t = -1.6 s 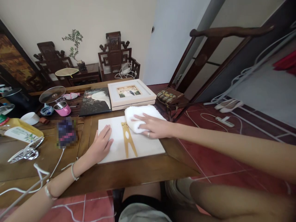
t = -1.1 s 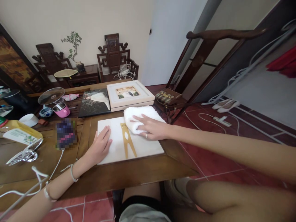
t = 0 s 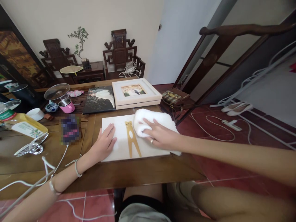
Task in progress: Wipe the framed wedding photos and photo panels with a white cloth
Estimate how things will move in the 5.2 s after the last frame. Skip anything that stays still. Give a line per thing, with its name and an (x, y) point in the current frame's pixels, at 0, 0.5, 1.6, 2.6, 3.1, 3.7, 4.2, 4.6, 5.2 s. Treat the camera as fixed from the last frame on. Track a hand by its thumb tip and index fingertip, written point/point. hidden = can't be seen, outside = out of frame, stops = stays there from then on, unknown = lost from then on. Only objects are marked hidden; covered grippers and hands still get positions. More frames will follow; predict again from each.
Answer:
white folded cloth: (155, 128) (155, 134) (143, 123) (133, 122) (128, 148) (123, 120) (141, 116) (157, 133) (147, 114)
left hand: (115, 138)/(118, 128) (115, 138)/(118, 128) (114, 138)/(117, 128) (111, 133)/(114, 126) (106, 126)/(109, 122) (120, 143)/(120, 129) (118, 139)/(117, 127) (118, 139)/(117, 128) (116, 136)/(116, 125)
right hand: (148, 137)/(142, 136) (155, 152)/(150, 153) (137, 139)/(133, 137) (122, 137)/(117, 132) (133, 177)/(127, 173) (113, 127)/(114, 129) (139, 125)/(135, 125) (162, 152)/(159, 153) (145, 127)/(139, 125)

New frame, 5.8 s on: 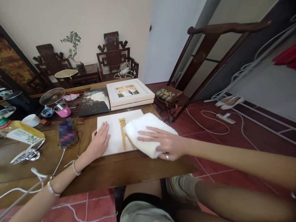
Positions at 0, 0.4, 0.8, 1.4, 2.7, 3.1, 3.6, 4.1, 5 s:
white folded cloth: (149, 133) (140, 116) (138, 139) (129, 116) (126, 132) (127, 133) (118, 121) (125, 131) (119, 118)
left hand: (109, 135)/(110, 125) (109, 135)/(111, 126) (108, 136)/(110, 127) (108, 136)/(110, 127) (107, 135)/(111, 126) (106, 136)/(111, 126) (104, 127)/(102, 116) (105, 130)/(104, 121) (110, 136)/(112, 127)
right hand: (158, 154)/(160, 156) (138, 128)/(134, 127) (141, 161)/(139, 160) (125, 127)/(121, 126) (123, 151)/(119, 147) (121, 153)/(118, 148) (112, 137)/(110, 134) (126, 150)/(122, 148) (107, 126)/(109, 128)

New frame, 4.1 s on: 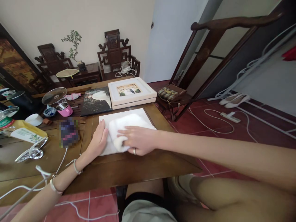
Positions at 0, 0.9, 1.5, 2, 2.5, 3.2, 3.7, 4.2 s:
white folded cloth: (127, 130) (121, 117) (150, 117) (146, 123) (143, 112) (147, 127) (134, 122) (132, 139)
left hand: (107, 129)/(106, 120) (112, 135)/(113, 126) (111, 136)/(113, 126) (111, 136)/(113, 126) (112, 136)/(113, 126) (111, 136)/(113, 126) (112, 136)/(113, 126) (109, 136)/(112, 127)
right hand: (128, 149)/(124, 147) (109, 125)/(111, 127) (151, 131)/(149, 132) (150, 139)/(149, 141) (140, 122)/(141, 124) (139, 136)/(140, 138) (129, 139)/(126, 136) (126, 158)/(124, 154)

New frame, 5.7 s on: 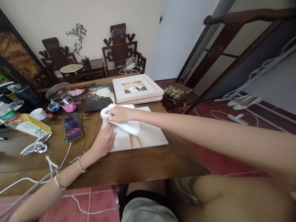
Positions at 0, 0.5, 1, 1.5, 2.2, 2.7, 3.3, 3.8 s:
white folded cloth: (120, 118) (131, 114) (153, 114) (151, 123) (147, 112) (158, 136) (148, 114) (151, 129)
right hand: (109, 119)/(113, 123) (122, 116)/(125, 120) (153, 128)/(152, 130) (156, 141)/(154, 142) (148, 127)/(148, 128) (168, 161)/(171, 160) (142, 127)/(140, 127) (144, 144)/(143, 144)

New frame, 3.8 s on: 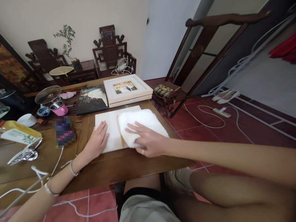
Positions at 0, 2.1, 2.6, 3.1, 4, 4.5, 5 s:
white folded cloth: (140, 128) (121, 117) (122, 118) (124, 119) (125, 114) (142, 115) (139, 122)
left hand: (108, 134)/(109, 125) (105, 132)/(105, 121) (97, 125)/(99, 118) (106, 131)/(107, 123) (108, 136)/(109, 126) stops
right hand: (135, 143)/(134, 143) (115, 131)/(114, 128) unknown

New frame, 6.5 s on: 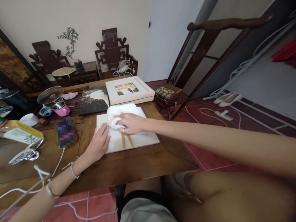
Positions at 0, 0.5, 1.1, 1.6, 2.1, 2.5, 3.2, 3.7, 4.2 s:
white folded cloth: (124, 117) (128, 131) (128, 126) (118, 135) (125, 127) (115, 120) (136, 115) (144, 124) (140, 123)
left hand: (109, 136)/(111, 127) (107, 136)/(111, 126) (108, 136)/(110, 126) (99, 127)/(99, 118) (105, 131)/(107, 125) (108, 135)/(111, 127) stops
right hand: (120, 129)/(119, 129) (123, 155)/(121, 149) (122, 140)/(120, 137) (117, 157)/(114, 154) (126, 139)/(130, 140) (103, 121)/(109, 124) (130, 117)/(135, 120) (150, 143)/(152, 145) (143, 140)/(144, 141)

